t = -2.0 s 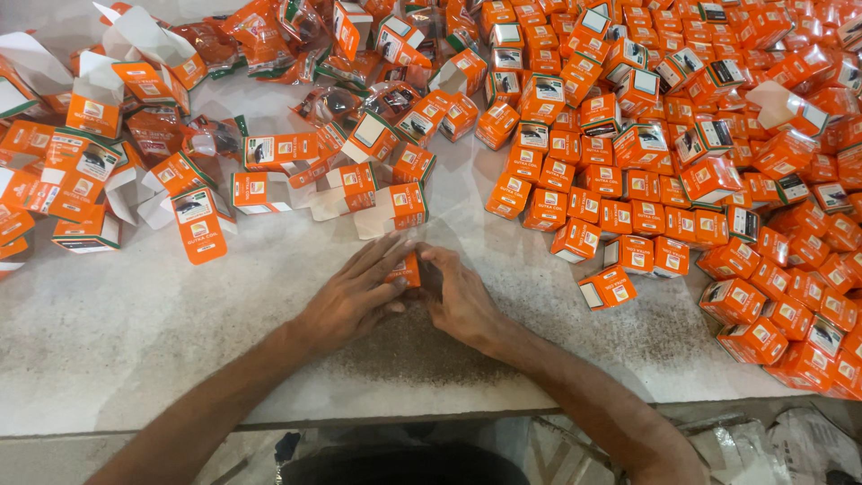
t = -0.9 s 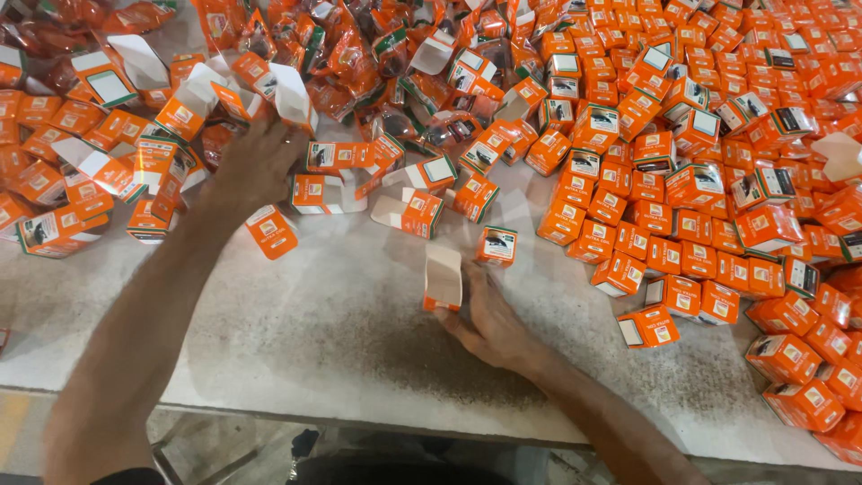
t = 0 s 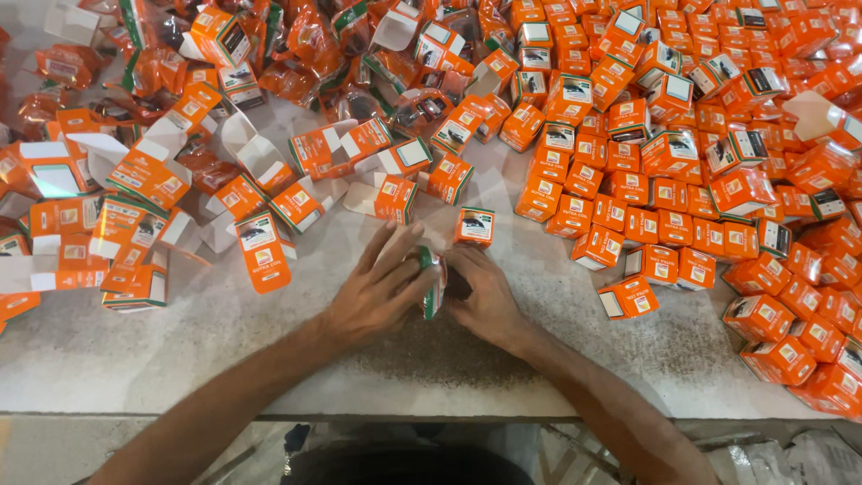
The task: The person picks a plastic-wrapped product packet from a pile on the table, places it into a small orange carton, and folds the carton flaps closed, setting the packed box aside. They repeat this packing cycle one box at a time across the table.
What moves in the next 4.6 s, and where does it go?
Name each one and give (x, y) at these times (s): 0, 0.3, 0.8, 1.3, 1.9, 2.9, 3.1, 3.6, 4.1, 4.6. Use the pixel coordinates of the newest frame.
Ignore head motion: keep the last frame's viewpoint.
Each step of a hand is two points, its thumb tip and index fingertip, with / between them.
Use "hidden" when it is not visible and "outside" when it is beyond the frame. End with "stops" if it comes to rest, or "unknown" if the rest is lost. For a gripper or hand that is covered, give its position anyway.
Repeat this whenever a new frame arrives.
small orange carton: (436, 280) (424, 270) (421, 270) (421, 274) (424, 274) (489, 246) (578, 179) hidden hidden hidden
small orange carton: (389, 198) (389, 198) (389, 198) (389, 198) (389, 198) (389, 198) (397, 199) (475, 232) (455, 254) (440, 266)
orange plastic-wrapped packet: (420, 112) (420, 112) (420, 112) (420, 112) (420, 112) (420, 112) (420, 112) (420, 112) (429, 86) (440, 262)
left hand: (417, 297)/(432, 270) (425, 286)/(427, 269) (423, 263)/(424, 253) (422, 261)/(425, 258) (419, 294)/(422, 277) (471, 268)/(487, 223) (421, 232)/(399, 190) (420, 190)/(449, 155) (417, 100)/(426, 67) (413, 297)/(432, 267)
right hand: (441, 298)/(440, 254) (442, 297)/(441, 255) (433, 300)/(439, 258) (437, 296)/(433, 262) (440, 297)/(451, 263) (477, 268)/(486, 207) (527, 210)/(550, 173) (456, 259)/(468, 218) (443, 292)/(455, 246) (437, 298)/(445, 259)

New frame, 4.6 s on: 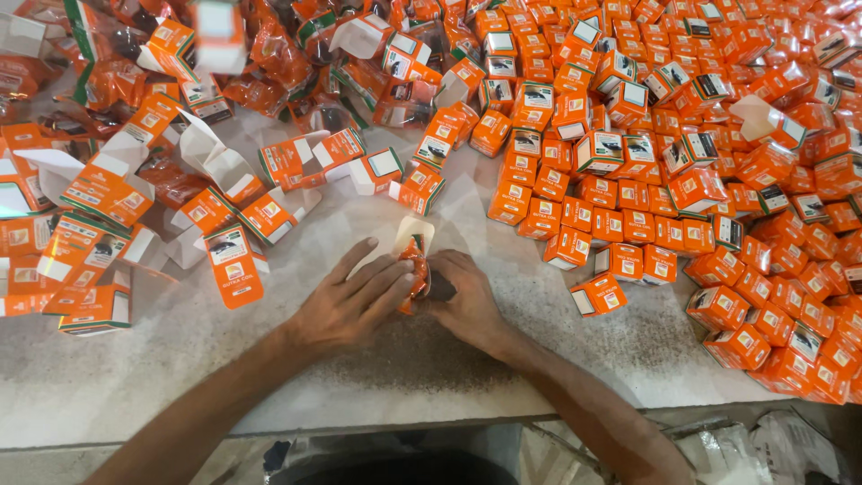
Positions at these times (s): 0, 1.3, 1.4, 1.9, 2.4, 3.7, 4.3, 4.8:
small orange carton: (377, 170) (377, 170) (377, 170) (377, 170) (377, 170) (416, 274) (427, 277) (422, 269)
orange plastic-wrapped packet: (404, 104) (404, 104) (404, 104) (404, 104) (404, 104) hidden (424, 280) (424, 273)
left hand: (389, 305)/(407, 274) (384, 268)/(404, 264) (392, 260)/(405, 262) (410, 307)/(415, 274) (398, 312)/(410, 291) (419, 133)/(425, 115) (408, 301)/(427, 274) (419, 273)/(417, 240)
right hand: (414, 305)/(420, 265) (430, 301)/(414, 257) (433, 301)/(414, 258) (436, 297)/(434, 266) (418, 302)/(428, 256) (423, 299)/(432, 247) (425, 300)/(425, 259) (423, 300)/(425, 253)

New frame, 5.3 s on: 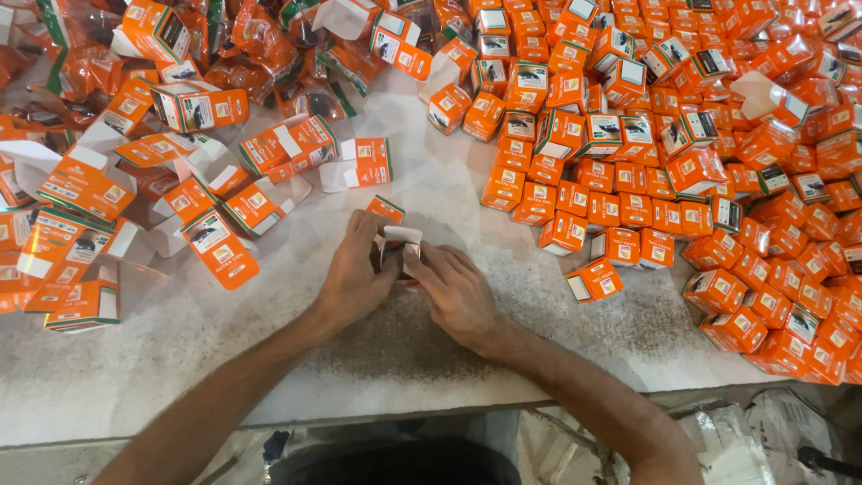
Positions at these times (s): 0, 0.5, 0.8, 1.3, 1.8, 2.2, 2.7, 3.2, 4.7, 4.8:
small orange carton: (401, 256) (406, 257) (403, 261) (408, 263) (455, 218) (538, 146) stops
small orange carton: (385, 212) (385, 212) (385, 212) (385, 212) (414, 212) (443, 224) (428, 240) (426, 241) (419, 250) (416, 252)
orange plastic-wrapped packet: (317, 101) (317, 101) (317, 101) (317, 101) (317, 101) (317, 101) (331, 106) (418, 257) (418, 258) hidden
left hand: (399, 256)/(391, 227) (385, 244)/(389, 233) (396, 267)/(402, 248) (402, 286)/(401, 270) (394, 246)/(384, 197) (408, 201)/(429, 179) (339, 108)/(352, 89) (403, 290)/(418, 258) (397, 241)/(396, 235) (402, 243)/(400, 232)
right hand: (427, 286)/(412, 250) (420, 285)/(411, 256) (416, 289)/(416, 263) (422, 289)/(434, 258) (455, 236)/(480, 211) (433, 252)/(447, 204) (420, 275)/(423, 229) (425, 282)/(429, 241) (423, 280)/(423, 253) (420, 281)/(420, 255)

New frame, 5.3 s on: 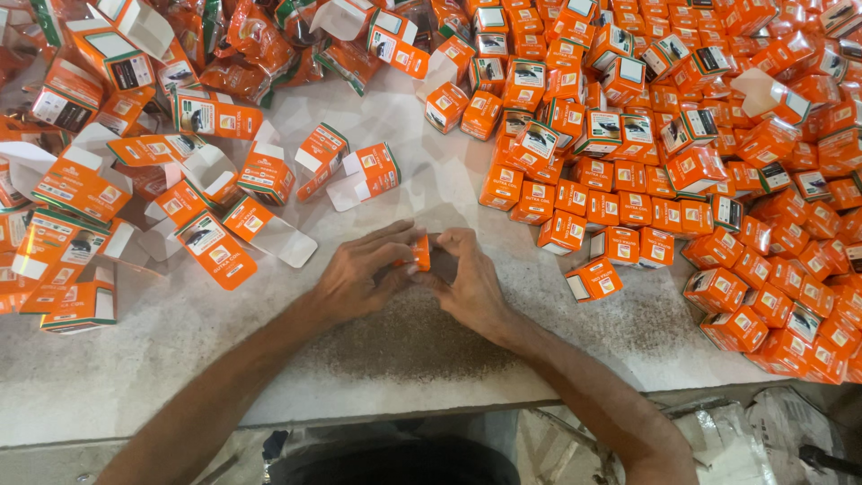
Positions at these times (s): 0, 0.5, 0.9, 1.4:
small orange carton: (419, 253) (415, 255) (585, 126) hidden
small orange carton: (372, 171) (372, 171) (377, 170) (435, 206)
left hand: (410, 273)/(409, 256) (398, 295)/(407, 276) (380, 212)/(360, 152) (368, 88)/(377, 66)
right hand: (416, 277)/(446, 239) (425, 283)/(433, 231) (491, 198)/(556, 158) (427, 241)/(443, 201)

